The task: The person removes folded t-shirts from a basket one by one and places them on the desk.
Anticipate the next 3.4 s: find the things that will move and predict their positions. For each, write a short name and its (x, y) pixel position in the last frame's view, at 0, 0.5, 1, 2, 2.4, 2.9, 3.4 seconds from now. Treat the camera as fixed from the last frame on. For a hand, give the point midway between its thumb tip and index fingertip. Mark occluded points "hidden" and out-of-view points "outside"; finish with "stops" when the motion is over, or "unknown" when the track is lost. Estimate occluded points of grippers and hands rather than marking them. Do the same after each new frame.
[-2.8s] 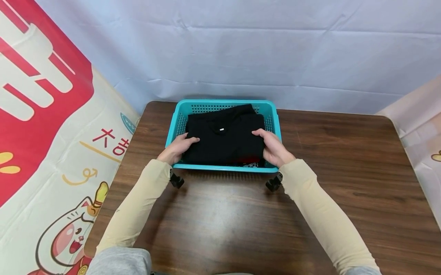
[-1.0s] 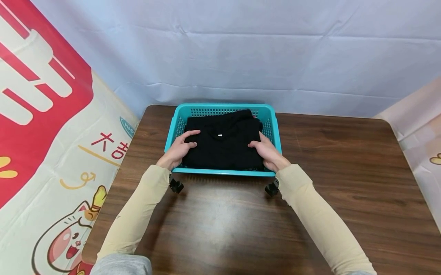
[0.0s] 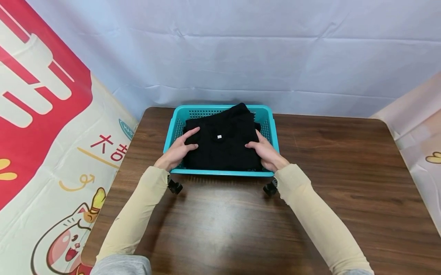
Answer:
plain black folded t-shirt: (223, 141) (225, 137) (233, 134) (256, 140) (265, 143) (275, 146) (288, 148)
left hand: (204, 136) (205, 129) (209, 126) (228, 124) (238, 129) (250, 133) (261, 135)
right hand: (253, 134) (258, 131) (268, 128) (292, 130) (303, 132) (313, 137) (325, 136)

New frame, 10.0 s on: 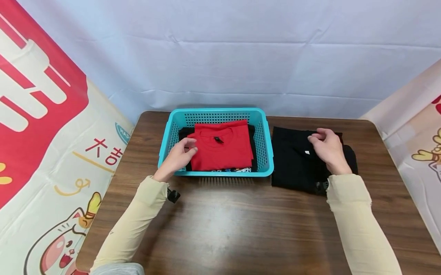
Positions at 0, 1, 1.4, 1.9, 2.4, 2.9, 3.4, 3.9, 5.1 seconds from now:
right hand: (318, 131) (253, 139) (252, 140) (249, 144) (248, 144) (245, 146) (243, 147) (244, 146) (244, 142)

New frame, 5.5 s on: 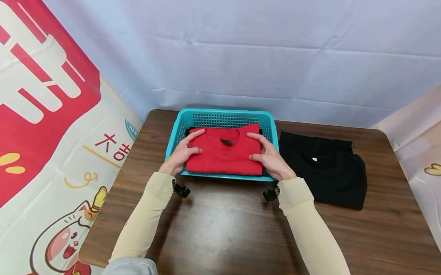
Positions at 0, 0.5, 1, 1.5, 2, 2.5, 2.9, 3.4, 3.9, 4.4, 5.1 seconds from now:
red folded t-shirt: (225, 151) (229, 151) (228, 161) (227, 167) (226, 177) (224, 189) (224, 200) (223, 211) (219, 219) stops
left hand: (210, 139) (211, 137) (209, 143) (206, 149) (204, 158) (202, 173) (202, 185) (205, 197) (202, 203) (202, 199) (198, 194)
right hand: (253, 144) (255, 142) (256, 149) (256, 154) (258, 165) (258, 180) (257, 193) (257, 208) (253, 213) (248, 207) (248, 205)

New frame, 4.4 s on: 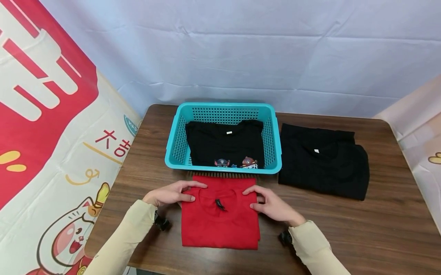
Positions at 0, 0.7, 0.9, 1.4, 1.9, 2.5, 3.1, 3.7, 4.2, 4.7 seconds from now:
left hand: (206, 194) (201, 188) (201, 188) (192, 187) (193, 171) (202, 148) (207, 148) stops
right hand: (251, 200) (251, 198) (251, 198) (259, 194) (259, 177) (254, 152) (254, 150) (251, 151) stops

